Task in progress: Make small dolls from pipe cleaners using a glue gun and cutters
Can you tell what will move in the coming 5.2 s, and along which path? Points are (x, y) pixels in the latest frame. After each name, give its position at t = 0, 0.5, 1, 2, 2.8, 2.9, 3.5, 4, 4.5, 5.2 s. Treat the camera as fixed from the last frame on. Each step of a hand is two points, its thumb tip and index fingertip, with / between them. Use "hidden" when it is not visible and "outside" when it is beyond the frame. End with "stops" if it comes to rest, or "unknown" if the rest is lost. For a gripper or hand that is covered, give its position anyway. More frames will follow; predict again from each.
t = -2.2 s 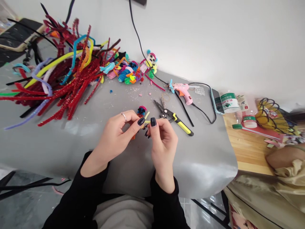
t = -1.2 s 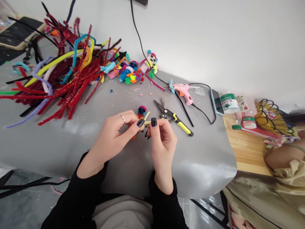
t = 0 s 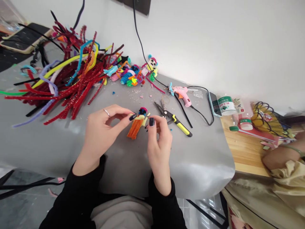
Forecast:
orange pipe cleaner doll with blue head: (137, 124) (142, 122) (134, 120) (133, 121) (128, 116) (129, 117) (128, 116) stops
curled pale yellow pipe cleaner piece: (140, 118) (126, 112) (122, 110) (134, 106) (144, 116) (145, 119) (142, 119) (139, 121) (138, 120) (137, 118)
short pale yellow pipe cleaner strip: (146, 119) (157, 118) (157, 118) (156, 118) (152, 121) stops
pink glue gun: (181, 94) (181, 94) (181, 94) (181, 94) (181, 92) (181, 92) (187, 82) (205, 82) (215, 85) (206, 82)
short black pipe cleaner: (183, 111) (183, 111) (183, 111) (183, 111) (183, 111) (183, 111) (189, 103) (193, 98) (202, 99) (161, 87)
left hand: (131, 116)/(133, 116) (121, 110)/(118, 109) (122, 107)/(120, 106) (124, 102)/(125, 101) (135, 120)/(144, 118) (137, 123)/(143, 120) (140, 127)/(141, 120) (133, 122)/(139, 119) stops
right hand: (151, 121)/(145, 121) (146, 130)/(140, 126) (137, 131)/(135, 130) (135, 133)/(133, 134) (180, 95)/(185, 97) (180, 95)/(184, 96) (183, 91)/(195, 87) (199, 88)/(206, 87) (213, 86)/(214, 95) (197, 88)/(200, 90)

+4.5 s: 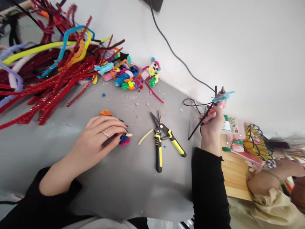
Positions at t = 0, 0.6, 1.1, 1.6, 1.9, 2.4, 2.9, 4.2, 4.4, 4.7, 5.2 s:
curled pale yellow pipe cleaner piece: (129, 135) (128, 131) (127, 126) (127, 126) (127, 126) (127, 126) (127, 126) (127, 127) (126, 126) (127, 126) (126, 129)
pink glue gun: (217, 105) (211, 104) (161, 117) (150, 122) (150, 122) (150, 122) (150, 121) (152, 123) (172, 113) (196, 106) (193, 108)
short black pipe cleaner: (203, 119) (161, 101) stops
left hand: (121, 136)/(129, 134) (120, 133)/(129, 132) (117, 129)/(125, 129) (117, 128)/(125, 129) (117, 128)/(125, 129) (118, 128)/(126, 129) (117, 128)/(125, 130) (118, 129)/(124, 130) (118, 129)/(125, 129) (117, 130)/(125, 130) (116, 128)/(123, 128)
right hand: (215, 105)/(213, 113) (199, 106)/(202, 108) (162, 122)/(167, 125) (157, 125)/(155, 125) (156, 125)/(153, 123) (157, 124)/(153, 123) (158, 124)/(154, 124) (160, 123)/(160, 127) (172, 117)/(177, 121) (190, 110)/(199, 111) (172, 113)/(169, 110)

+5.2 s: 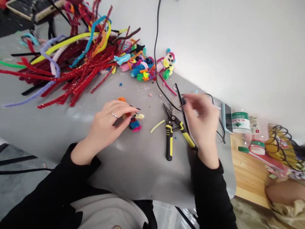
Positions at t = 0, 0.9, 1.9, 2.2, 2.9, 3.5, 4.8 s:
curled pale yellow pipe cleaner piece: (140, 116) (137, 127) (135, 129) (135, 129) (134, 130) stops
pink glue gun: (208, 102) (203, 106) stops
left hand: (131, 115)/(138, 114) (127, 124)/(128, 127) (127, 129)/(125, 137) (127, 129)/(125, 138) (126, 129)/(124, 136) (125, 129)/(125, 133) (126, 128)/(129, 126)
right hand: (186, 104)/(182, 101) (143, 126)/(144, 121) (144, 124)/(141, 123) (144, 126)/(140, 124) (144, 128)/(140, 127) (143, 128)/(138, 128) (143, 129)/(137, 127)

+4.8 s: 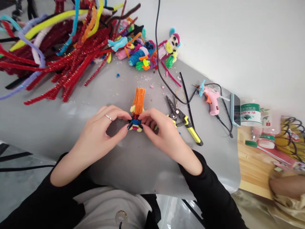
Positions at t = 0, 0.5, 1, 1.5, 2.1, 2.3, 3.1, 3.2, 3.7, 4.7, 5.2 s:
orange pipe cleaner doll with blue head: (137, 111) (137, 112) (135, 113) (148, 98) (159, 104) (152, 95) (149, 95) (149, 96) (152, 96) (194, 58) (193, 56)
curled pale yellow pipe cleaner piece: (133, 127) (130, 124) (127, 124) hidden hidden hidden hidden hidden hidden hidden hidden
left hand: (126, 124)/(129, 122) (114, 110)/(129, 107) (129, 105)/(144, 108) (148, 103)/(145, 95) (167, 115)/(159, 109) (164, 107)/(154, 98) (149, 91)/(148, 99) (150, 92)/(148, 98) (148, 91)/(145, 106) (146, 102)/(155, 100) (144, 102)/(154, 102)
right hand: (145, 124)/(138, 123) (152, 119)/(142, 116) (169, 105)/(164, 100) (180, 97)/(181, 91) (180, 95)/(180, 89) (168, 100)/(171, 92) (150, 114)/(156, 101) (151, 114)/(156, 101) (147, 117)/(158, 104) (180, 63)/(191, 65) (182, 65)/(190, 65)

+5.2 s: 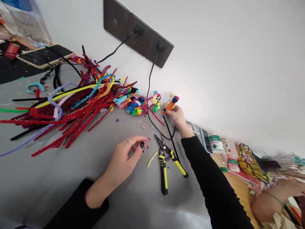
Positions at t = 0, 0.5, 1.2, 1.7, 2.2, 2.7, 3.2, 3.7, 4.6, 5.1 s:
pink glue gun: (188, 134) (188, 134) (189, 129) (187, 125) (189, 125) stops
long black pipe cleaner: hidden hidden hidden hidden hidden hidden hidden hidden (67, 67) (95, 65)
left hand: (141, 144)/(148, 142) (143, 145)/(148, 143) (139, 136)/(143, 134) (92, 109)/(94, 102) (66, 94)/(62, 90) (68, 99)/(65, 98) (77, 103)/(70, 99) (68, 91)/(57, 85) (57, 70)/(48, 65) unknown
right hand: (164, 110)/(169, 110) (218, 94)/(215, 100) (190, 136)/(190, 139) (191, 128)/(189, 129) (185, 129)/(185, 132) (184, 128)/(184, 133) (183, 129)/(183, 132) stops

